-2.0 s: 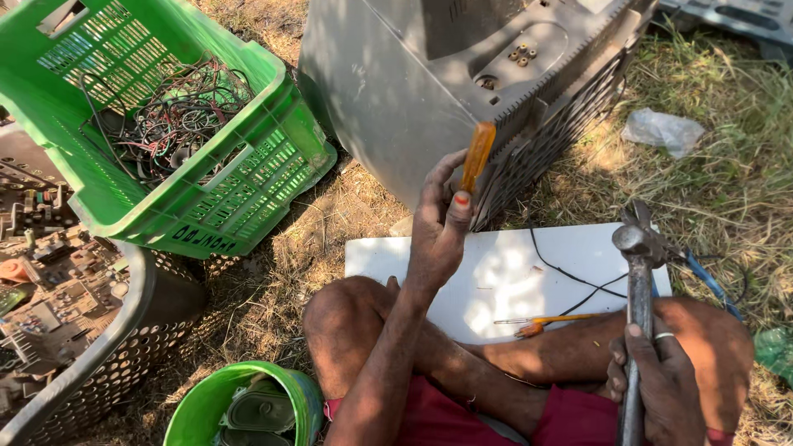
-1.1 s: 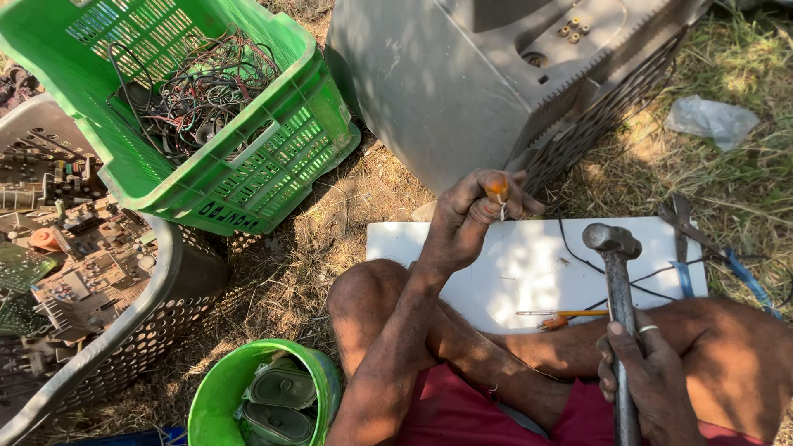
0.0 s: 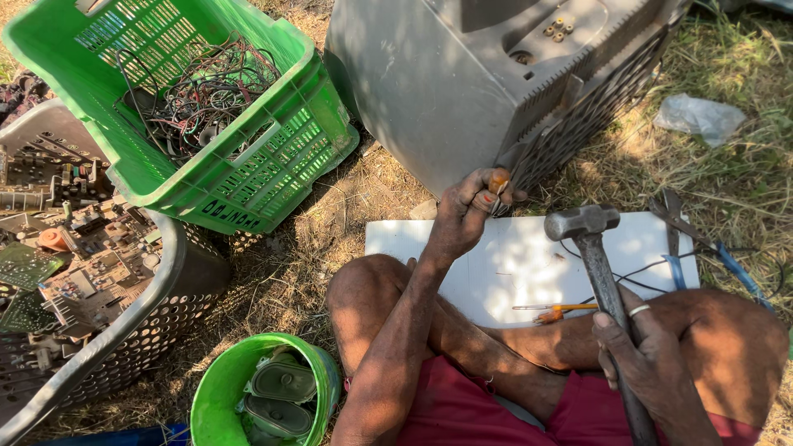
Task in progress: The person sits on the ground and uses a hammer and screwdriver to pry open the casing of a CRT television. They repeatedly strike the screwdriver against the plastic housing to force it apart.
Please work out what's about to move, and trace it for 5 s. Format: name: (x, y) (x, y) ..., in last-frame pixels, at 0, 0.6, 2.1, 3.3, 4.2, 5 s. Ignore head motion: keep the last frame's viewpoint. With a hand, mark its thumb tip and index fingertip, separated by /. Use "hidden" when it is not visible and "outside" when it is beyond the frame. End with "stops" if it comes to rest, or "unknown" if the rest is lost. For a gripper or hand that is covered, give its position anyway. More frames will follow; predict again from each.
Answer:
steel hammer: (607, 295) (621, 278) (640, 287) (623, 295) (585, 234) (706, 148)
orange-handled screwdriver: (498, 192) (501, 191) (503, 186) (502, 186) hidden (509, 175)
left hand: (496, 193)/(510, 182) (499, 194)/(513, 181) (499, 190)/(514, 172) (499, 191)/(512, 168) (495, 188)/(500, 184) (513, 187)/(522, 169)
right hand: (595, 314)/(597, 288) (607, 300)/(606, 264) (635, 324)/(630, 287) (621, 321)/(616, 293) (577, 262)/(583, 217) (658, 229)/(648, 182)

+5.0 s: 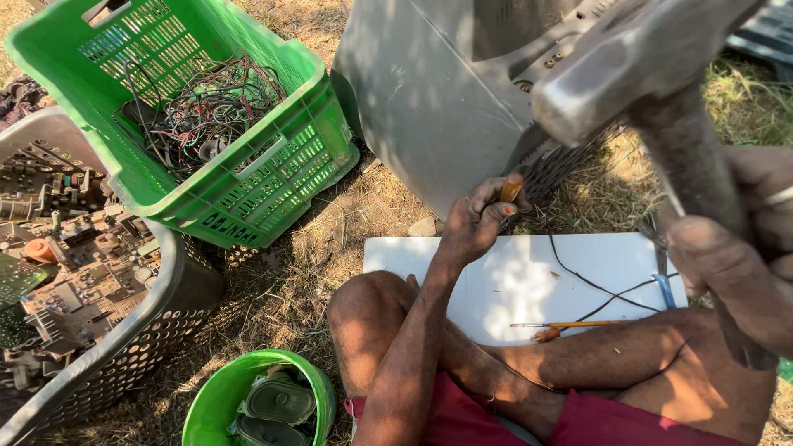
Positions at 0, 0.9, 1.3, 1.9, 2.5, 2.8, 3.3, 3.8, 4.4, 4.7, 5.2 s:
steel hammer: (696, 173) (679, 280) (627, 284) (616, 285) (654, 209) (594, 236) (651, 268) (619, 283) (587, 267) (649, 271) (630, 280)
orange-handled screwdriver: (508, 196) (528, 249) (490, 200) (491, 200) (498, 198) (491, 231) (511, 223) (501, 203) (525, 248) (530, 224) (503, 207)
left hand: (512, 207)/(520, 190) (534, 263)/(539, 248) (494, 206)/(503, 195) (493, 210)/(502, 191) (503, 207)/(511, 187) (506, 213)/(513, 205) (521, 239)/(523, 229) (502, 211)/(511, 197) (518, 249)/(527, 245) (529, 233)/(539, 219) (507, 217)/(517, 200)
right hand: (656, 248)/(644, 204) (668, 301)/(666, 301) (624, 305)/(623, 300) (607, 301)/(606, 293) (642, 248)/(643, 222) (596, 259)/(618, 255) (647, 297)/(647, 287) (616, 303)/(620, 297) (581, 280)/(599, 282) (643, 283)/(638, 291) (628, 295)/(626, 298)

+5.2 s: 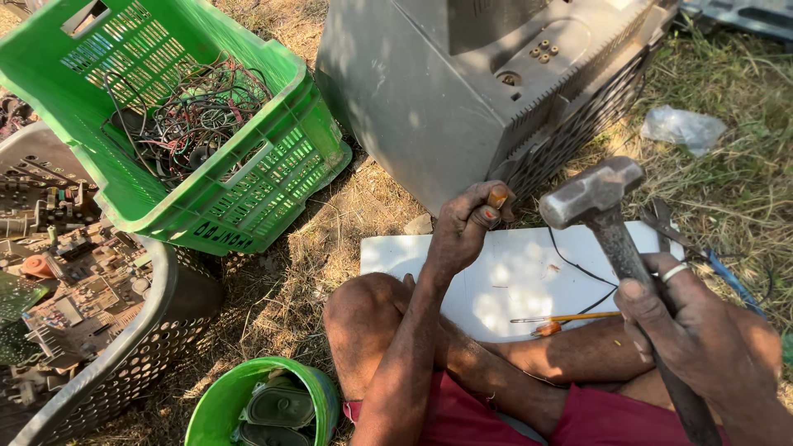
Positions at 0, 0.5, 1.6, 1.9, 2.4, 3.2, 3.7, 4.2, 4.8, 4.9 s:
steel hammer: (629, 270) (653, 213) (546, 313) (555, 284) (561, 280) (551, 303) (558, 322) (561, 324) (579, 342) (579, 342)
orange-handled screwdriver: (496, 201) (492, 193) (462, 184) (450, 182) (440, 178) (442, 176) (576, 141) (379, 120) (326, 96) (328, 103)
grey CRT television: (483, 81) (483, 81) (483, 81) (483, 81) (483, 81) (484, 73) (495, 60) (500, 34) (486, 25) (483, 30)
left hand: (500, 211)/(510, 192) (491, 198)/(503, 188) (478, 188)/(463, 166) (484, 185)/(460, 170) (476, 177)/(451, 162) (474, 176)/(449, 159) (594, 132)/(583, 118) (396, 107)/(392, 102) (341, 79)/(350, 89) (339, 85)/(348, 96)
right hand: (627, 286)/(625, 288) (624, 249)/(637, 243) (545, 298)/(531, 307) (550, 286)/(538, 293) (554, 288)/(539, 295) (532, 279)/(534, 285) (553, 305)/(546, 314) (546, 330)/(544, 335) (617, 141)/(637, 96) (558, 67)/(598, 2)

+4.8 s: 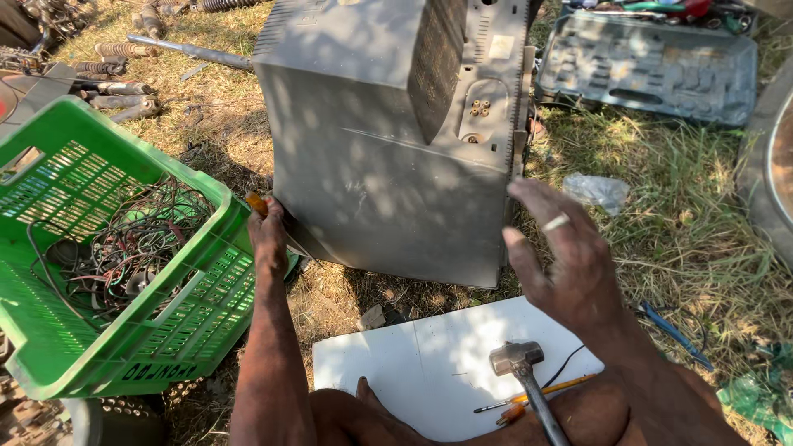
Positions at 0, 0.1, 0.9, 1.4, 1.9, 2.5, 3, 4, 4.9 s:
orange-handled screwdriver: (260, 207) (262, 213) (404, 273) (371, 304) (387, 319) (423, 334) (388, 306) (417, 303) (418, 301)
grey CRT television: (396, 130) (394, 135) (413, 186) (426, 200) (431, 181) stops
left hand: (272, 191)/(284, 196) (271, 196)/(282, 202) (406, 275)/(369, 242) (377, 295)/(354, 270) (386, 312)/(367, 287) (418, 326)/(394, 300) (396, 305)/(400, 279) (413, 313)/(440, 295) (412, 309)/(438, 301)
right hand: (511, 236)/(518, 195) (445, 181)/(464, 127) (497, 233)/(510, 191) (515, 312)/(509, 296) (496, 347)/(492, 337) (513, 347)/(512, 341) (526, 377)/(529, 360) (509, 354)/(507, 358) (528, 407)/(544, 366)

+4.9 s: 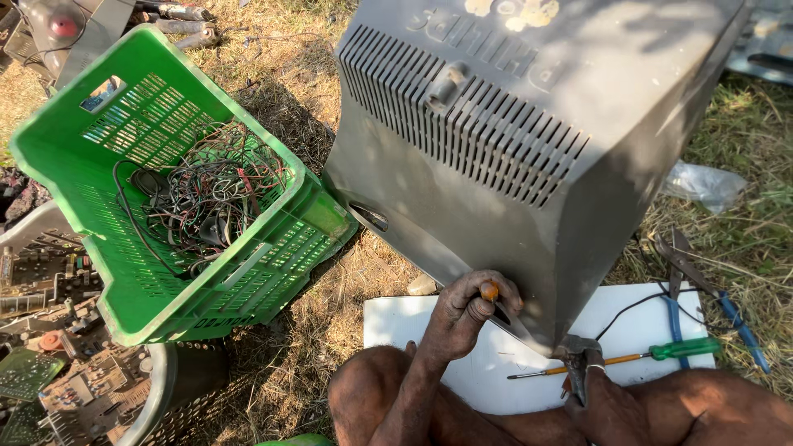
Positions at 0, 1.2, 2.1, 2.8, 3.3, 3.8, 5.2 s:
steel hammer: (580, 390) (629, 262) (611, 265) (589, 295) (586, 298) (587, 299) (591, 292)
orange-handled screwdriver: (492, 296) (500, 300) (455, 362) (499, 308) (503, 312) (503, 311) (465, 312)
left hand: (488, 307)/(511, 297) (493, 316)/(511, 300) (461, 347)/(479, 350) (487, 318)/(517, 303) (492, 324)/(519, 306) (496, 326)/(520, 305) (473, 324)/(485, 304)
right hand: (572, 396)/(595, 358) (593, 292)/(589, 240) (604, 294)/(590, 245) (580, 320)/(576, 274) (575, 320)/(569, 278) (581, 323)/(574, 276) (578, 311)/(587, 262)

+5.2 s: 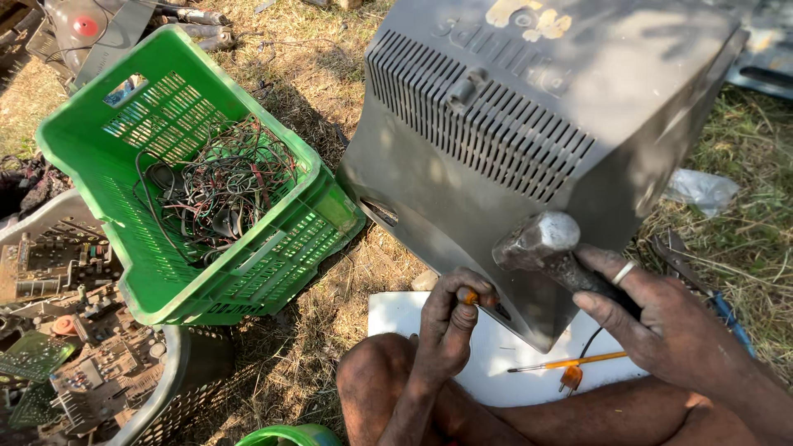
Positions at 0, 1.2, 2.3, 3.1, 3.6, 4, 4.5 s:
steel hammer: (590, 285) (581, 296) (598, 299) (582, 309) (578, 316) stops
orange-handled screwdriver: (471, 299) (486, 292) (535, 384) (470, 326) (488, 315) stops
left hand: (478, 309)/(490, 292) (486, 302)/(498, 289) (525, 388)/(533, 369) (486, 343)/(492, 324) (505, 331)/(498, 310) (515, 328)/(503, 313) (514, 327)/(502, 313)
right hand: (577, 302)/(587, 257) (571, 315)/(573, 268) (592, 319)/(598, 266) (572, 325)/(571, 268) (569, 332)/(562, 271) stops

